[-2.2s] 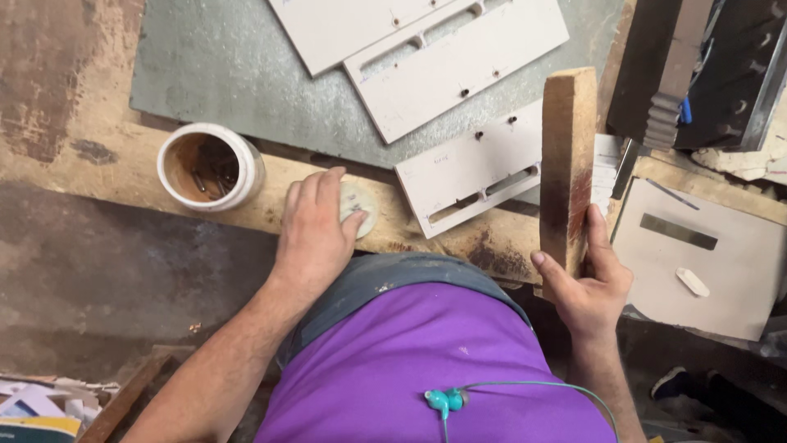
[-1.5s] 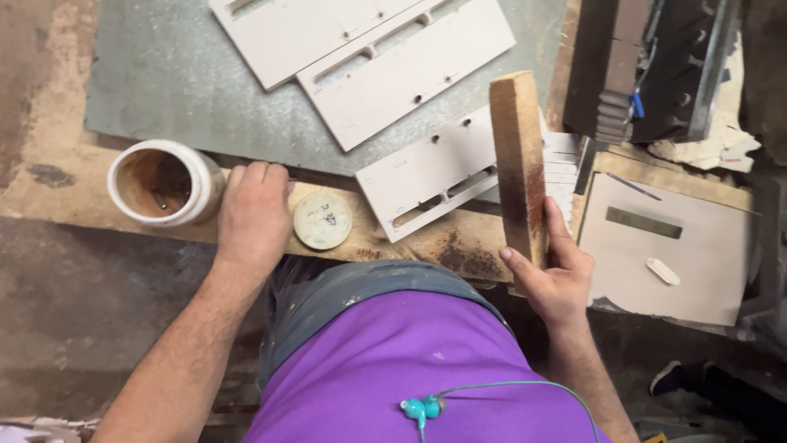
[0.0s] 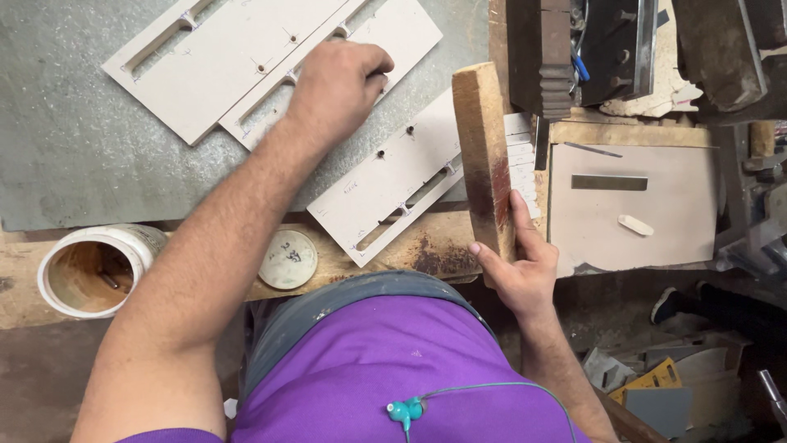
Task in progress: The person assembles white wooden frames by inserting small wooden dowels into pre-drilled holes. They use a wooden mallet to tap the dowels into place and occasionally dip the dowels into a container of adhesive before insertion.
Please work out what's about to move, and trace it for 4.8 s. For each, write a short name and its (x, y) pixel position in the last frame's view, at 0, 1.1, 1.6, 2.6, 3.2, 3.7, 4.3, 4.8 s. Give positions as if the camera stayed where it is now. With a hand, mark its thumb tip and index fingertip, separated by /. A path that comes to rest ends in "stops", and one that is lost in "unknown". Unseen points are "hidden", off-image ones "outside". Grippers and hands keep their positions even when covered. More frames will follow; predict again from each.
wooden block mallet: (484, 166) (447, 148) (441, 155) (474, 116) (433, 105) (526, 95) (437, 123) (500, 99)
small brown dowel: hidden (383, 84) (387, 88) (395, 95) stops
left hand: (387, 78)/(386, 70) (377, 87)/(374, 49) (377, 88)/(376, 47) (366, 138)/(336, 48) (367, 133)/(330, 39) (365, 132)/(332, 40) (364, 136)/(331, 48) (364, 133)/(331, 47)
right hand: (476, 245)/(514, 191) (458, 229)/(490, 165) (463, 233)/(486, 167) (457, 211)/(494, 148) (459, 199)/(487, 127) (469, 193)/(521, 131) (458, 209)/(485, 143) (456, 206)/(497, 141)

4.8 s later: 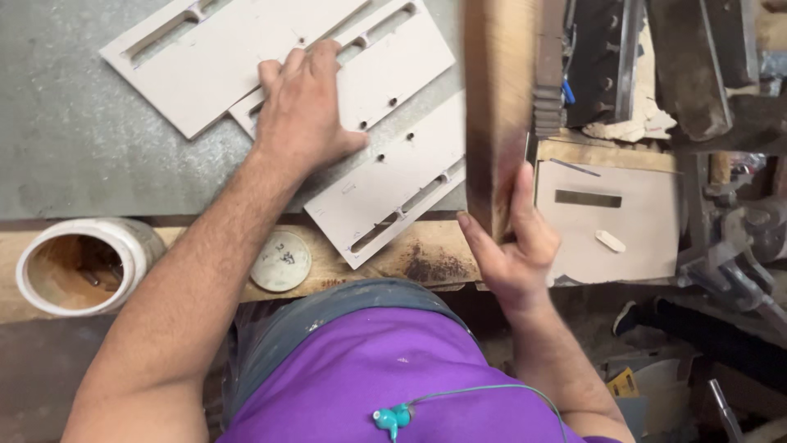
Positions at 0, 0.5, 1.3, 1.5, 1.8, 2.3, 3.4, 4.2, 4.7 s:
wooden block mallet: (498, 111) (422, 143) (454, 135) (477, 150) (479, 155) (483, 158) (489, 170) (469, 140) (443, 102)
white slotted wooden panel: (395, 180) (395, 180) (395, 180) (395, 180) (395, 180) (395, 180) (409, 165) (450, 125) (458, 102)
white slotted wooden panel: (343, 85) (341, 83) (340, 82) (341, 84) (347, 88) (341, 87) (358, 95) (410, 58) (393, 50)
white slotted wooden panel: (215, 46) (215, 46) (215, 46) (215, 46) (215, 46) (215, 46) (215, 46) (260, 27) (230, 34)
small brown dowel: (393, 102) (393, 102) (393, 102) (393, 102) (392, 100) (391, 103) (404, 107) (435, 88) (435, 88)
left hand: (360, 136)/(332, 48) (358, 136)/(332, 47) (360, 138)/(334, 51) (359, 135)/(336, 48) (359, 135)/(340, 44) (291, 109)/(253, 49) (374, 214)/(342, 110) (285, 84)/(238, 31) (273, 96)/(193, 19)
right hand: (451, 213)/(494, 151) (446, 219)/(474, 156) (453, 221)/(492, 159) (466, 233)/(508, 178) (467, 234)/(509, 182) (469, 235)/(511, 183) (470, 242)/(507, 192) (454, 220)/(486, 163) (430, 178)/(480, 125)

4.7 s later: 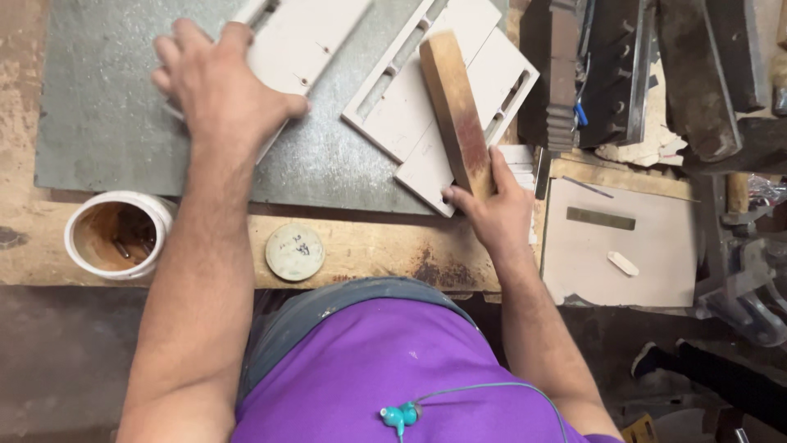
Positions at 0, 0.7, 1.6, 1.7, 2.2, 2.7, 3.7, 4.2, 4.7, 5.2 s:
wooden block mallet: (459, 121) (545, 107) (460, 133) (457, 139) (468, 148) (466, 144) (454, 143) stops
white plastic jar of dowels: (120, 235) (120, 235) (120, 235) (120, 235) (120, 235) (120, 235) (249, 228) (241, 244) (240, 257) (170, 246)
white slotted wooden panel: (473, 121) (395, 46) stops
white slotted wooden panel: (416, 71) hidden hidden hidden (389, 3) (389, 3) hidden hidden hidden hidden
white slotted wooden panel: (273, 52) (368, 153) (399, 153) stops
small brown dowel: hidden hidden hidden hidden hidden hidden hidden (298, 206) (292, 218) (361, 197)
left hand: (303, 110)/(238, 41) (334, 219)/(327, 138) (78, 269)/(59, 254) (97, 267)/(78, 252) (115, 248)/(113, 246) (152, 307)/(4, 232) (257, 248)/(259, 190) (286, 255)/(235, 207) (287, 266)/(238, 220) (237, 265)/(142, 224)
right hand: (444, 191)/(493, 144) (505, 159)/(521, 125) (449, 208)/(466, 163) (450, 209)/(467, 165) (460, 214)/(477, 170) (459, 209)/(479, 166) (332, 187)/(303, 196) (306, 222)/(300, 213) (295, 222)/(290, 206) (370, 205)/(370, 195)

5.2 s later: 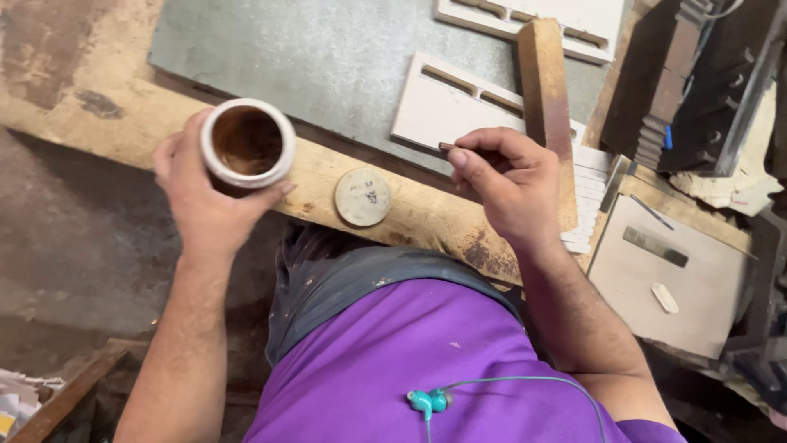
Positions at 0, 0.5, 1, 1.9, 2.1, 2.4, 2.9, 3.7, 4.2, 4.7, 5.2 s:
wooden block mallet: (547, 123) (547, 123) (547, 123) (527, 124) (537, 138) (585, 178) (499, 217) (519, 209) (490, 181) (509, 176) (603, 174)
white slotted wooden panel: (487, 119) (487, 119) (487, 119) (487, 119) (487, 119) (487, 119) (487, 119) (474, 121) (466, 104) (469, 108) (463, 104)
small brown dowel: (448, 148) (473, 181) (487, 197) (470, 139) (470, 139) (475, 144) (475, 147) (477, 138) stops
left hand: (296, 189)/(221, 119) (397, 213)/(400, 159) (468, 190)/(470, 190) (461, 144)/(470, 126) (460, 142)/(471, 126) (460, 150)/(477, 130) (457, 147)/(472, 124) (432, 163)/(449, 77) (443, 162)/(427, 72) stops
right hand: (458, 156)/(458, 147) (479, 186)/(477, 174) (489, 193)/(496, 162) (514, 183)/(540, 169) (536, 184)/(537, 182) (552, 248)/(562, 222) (500, 286)/(535, 237) (506, 277)/(553, 230) (492, 260)/(525, 206) (506, 259)/(543, 206) (526, 246)/(600, 215)

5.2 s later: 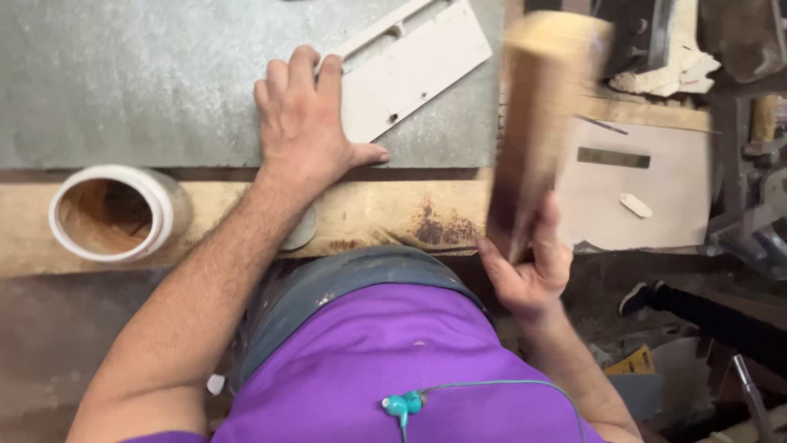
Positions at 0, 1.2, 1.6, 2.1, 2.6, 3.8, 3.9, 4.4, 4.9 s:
wooden block mallet: (539, 135) (488, 141) (478, 147) (475, 145) (475, 142) (473, 164) (488, 157) (489, 158) (572, 136)
small brown dowel: hidden (394, 107) (414, 109) (430, 98) (428, 100) (435, 94) (436, 93) (434, 101) (434, 101)
left hand: (382, 152)/(329, 56) (384, 114)/(396, 91) (403, 117)/(412, 101) (427, 91)/(425, 82) (424, 86)/(426, 83) (422, 92)/(437, 53) (426, 100)/(435, 47) (410, 150)/(377, 37) (407, 147)/(372, 39)
right hand: (477, 231)/(543, 185) (476, 218)/(514, 163) (469, 220)/(506, 164) (468, 221)/(503, 164) (468, 220)/(503, 163) (481, 242)/(512, 182) (485, 241)/(524, 182) (491, 240)/(530, 183) (512, 239)/(581, 197)

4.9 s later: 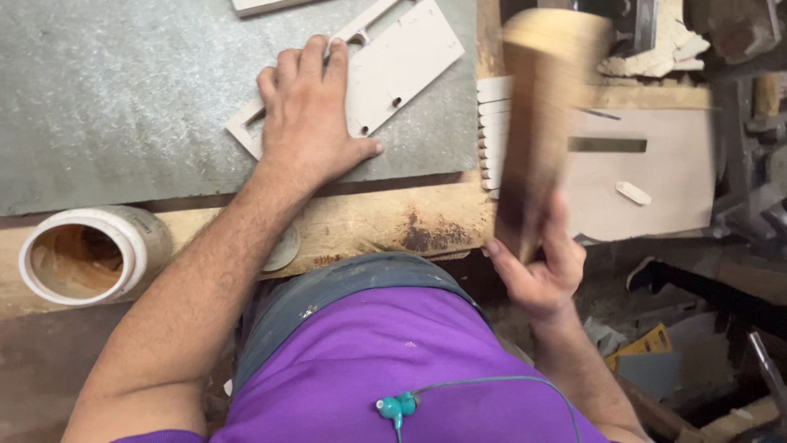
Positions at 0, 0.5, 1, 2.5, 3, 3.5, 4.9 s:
wooden block mallet: (541, 129) (436, 145) (486, 134) (504, 142) (492, 142) (483, 143) (407, 123)
white slotted wooden panel: (347, 90) (348, 77) (353, 83) outside outside outside hidden
small brown dowel: (364, 129) (364, 129) (364, 129) (372, 43) hidden hidden hidden
small brown dowel: (396, 102) (396, 102) (396, 102) (416, 9) outside outside hidden
left hand: (381, 149)/(334, 42) (381, 145)/(334, 33) (383, 148)/(340, 36) (352, 63)/outside outside outside (246, 206)/(238, 216)
right hand: (488, 238)/(552, 193) (465, 228)/(500, 172) (477, 234)/(518, 179) (483, 219)/(514, 175) (481, 217)/(514, 171) (478, 212)/(511, 169) (356, 230)/(353, 218)

